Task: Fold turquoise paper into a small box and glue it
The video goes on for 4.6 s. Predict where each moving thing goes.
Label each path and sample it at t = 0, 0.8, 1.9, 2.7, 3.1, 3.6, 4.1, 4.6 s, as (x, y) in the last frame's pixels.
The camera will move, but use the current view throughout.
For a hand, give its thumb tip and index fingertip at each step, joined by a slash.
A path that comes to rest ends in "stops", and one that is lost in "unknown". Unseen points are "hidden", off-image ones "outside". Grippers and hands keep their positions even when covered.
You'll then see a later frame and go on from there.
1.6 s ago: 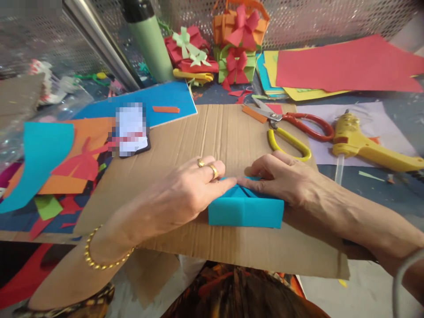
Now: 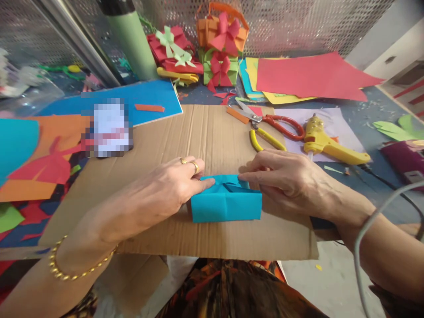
right hand: (252, 177)/(234, 183) (237, 187)/(222, 190) (241, 182)/(230, 185) (235, 181)/(221, 183) (232, 186)/(221, 186) (235, 189)/(223, 189) stops

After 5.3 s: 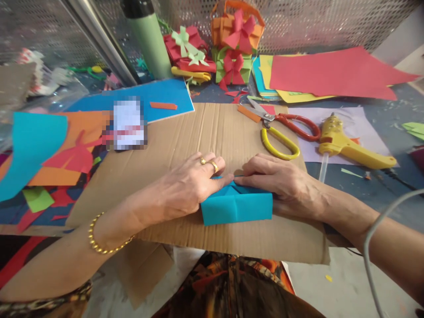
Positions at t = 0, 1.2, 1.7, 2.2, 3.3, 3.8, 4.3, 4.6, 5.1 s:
folded turquoise paper box: (237, 200) (236, 198) (236, 198) (237, 198) (237, 199) (237, 199) (235, 195) (233, 191) (238, 181)
left hand: (213, 178)/(226, 176) (203, 176)/(225, 175) (203, 175)/(218, 183) unknown
right hand: (243, 187)/(228, 186) (246, 181)/(230, 181) (247, 181)/(234, 184) (247, 181)/(234, 183) (247, 185)/(232, 184) (248, 185)/(233, 183) (248, 179)/(227, 179) (242, 174)/(229, 173) (251, 150)/(248, 164)

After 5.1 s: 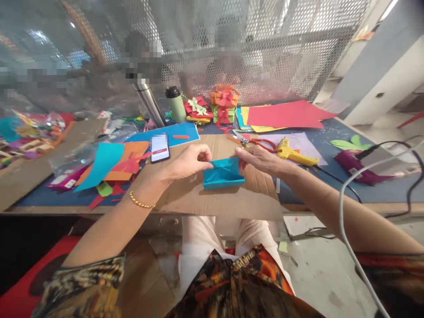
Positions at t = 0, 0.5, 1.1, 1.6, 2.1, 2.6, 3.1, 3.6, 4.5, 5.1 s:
folded turquoise paper box: (223, 173) (224, 148) (220, 156) (221, 159) (226, 160) (232, 149) (230, 149) (223, 138) (222, 141) (223, 145)
left hand: (209, 164)/(202, 161) (225, 138)/(217, 136) (220, 146)/(211, 151) (220, 149)/(210, 154) (228, 146)/(218, 152) (225, 144)/(226, 143) (225, 145)/(221, 144) (218, 135)/(212, 138) (224, 142)/(220, 136) (224, 141)/(225, 137)
right hand: (225, 151)/(231, 166) (221, 137)/(230, 141) (227, 132)/(229, 147) (224, 140)/(239, 151) (219, 148)/(228, 154) (229, 135)/(232, 140) (228, 133)/(232, 142) (225, 138)/(225, 139) (228, 137)/(232, 136) (226, 137)/(235, 140)

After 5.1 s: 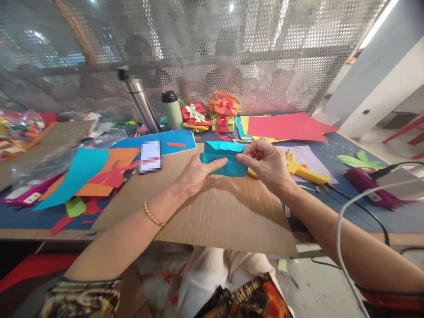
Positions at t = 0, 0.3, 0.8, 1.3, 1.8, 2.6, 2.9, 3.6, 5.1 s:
folded turquoise paper box: (225, 158) (223, 160) (225, 163) (227, 166) (230, 169) (233, 178) (233, 179) (226, 166) (228, 161)
left hand: (228, 155)/(227, 149) (227, 156)/(222, 149) (225, 156)/(221, 149) (224, 158)/(220, 154) (229, 162)/(222, 158) (233, 172)/(227, 165) (233, 166)/(225, 168) (221, 148)/(214, 157) (220, 158)/(218, 153)
right hand: (228, 150)/(238, 153) (227, 152)/(231, 160) (227, 154)/(238, 161) unknown

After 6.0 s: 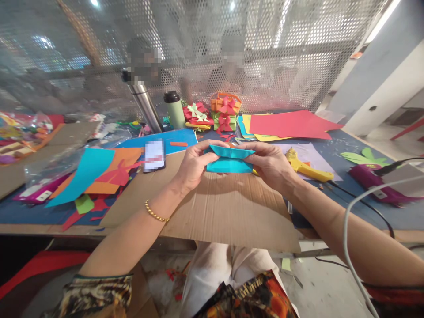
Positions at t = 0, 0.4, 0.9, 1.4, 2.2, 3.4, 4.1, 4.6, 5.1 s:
folded turquoise paper box: (230, 159) (230, 164) (226, 170) (225, 176) (227, 182) (226, 180) (226, 178) (226, 178) (228, 175)
left hand: (218, 153)/(219, 148) (211, 143)/(217, 151) (222, 158)/(217, 164) (225, 167)/(216, 172) (224, 172)/(213, 178) (225, 169)/(217, 175) (223, 160)/(213, 170) (224, 161)/(214, 170) (221, 163)/(208, 168)
right hand: (232, 154)/(233, 148) (233, 157)/(232, 150) (232, 162)/(224, 161) (234, 169)/(218, 150) (220, 164)/(237, 173) (220, 167)/(239, 177) (223, 165)/(240, 176) (223, 166)/(241, 176) (225, 164)/(243, 174)

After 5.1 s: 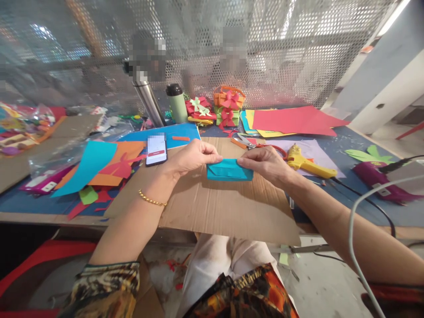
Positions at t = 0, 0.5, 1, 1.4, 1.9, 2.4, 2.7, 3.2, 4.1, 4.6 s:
left hand: (224, 158)/(210, 162) (224, 160)/(215, 165) (225, 162)/(210, 167) (224, 161)/(208, 166) (233, 165)/(218, 168) (229, 164)/(216, 168) (227, 163)/(217, 167) (229, 164)/(217, 164) (233, 162)/(213, 168) (231, 166)/(219, 169)
right hand: (228, 158)/(245, 169) (226, 160)/(245, 170) (226, 161)/(246, 171) (229, 159)/(247, 169) (226, 162)/(247, 171) (228, 153)/(245, 167) (225, 157)/(247, 167) (232, 144)/(242, 166) (222, 161)/(242, 171) (222, 162)/(240, 172)

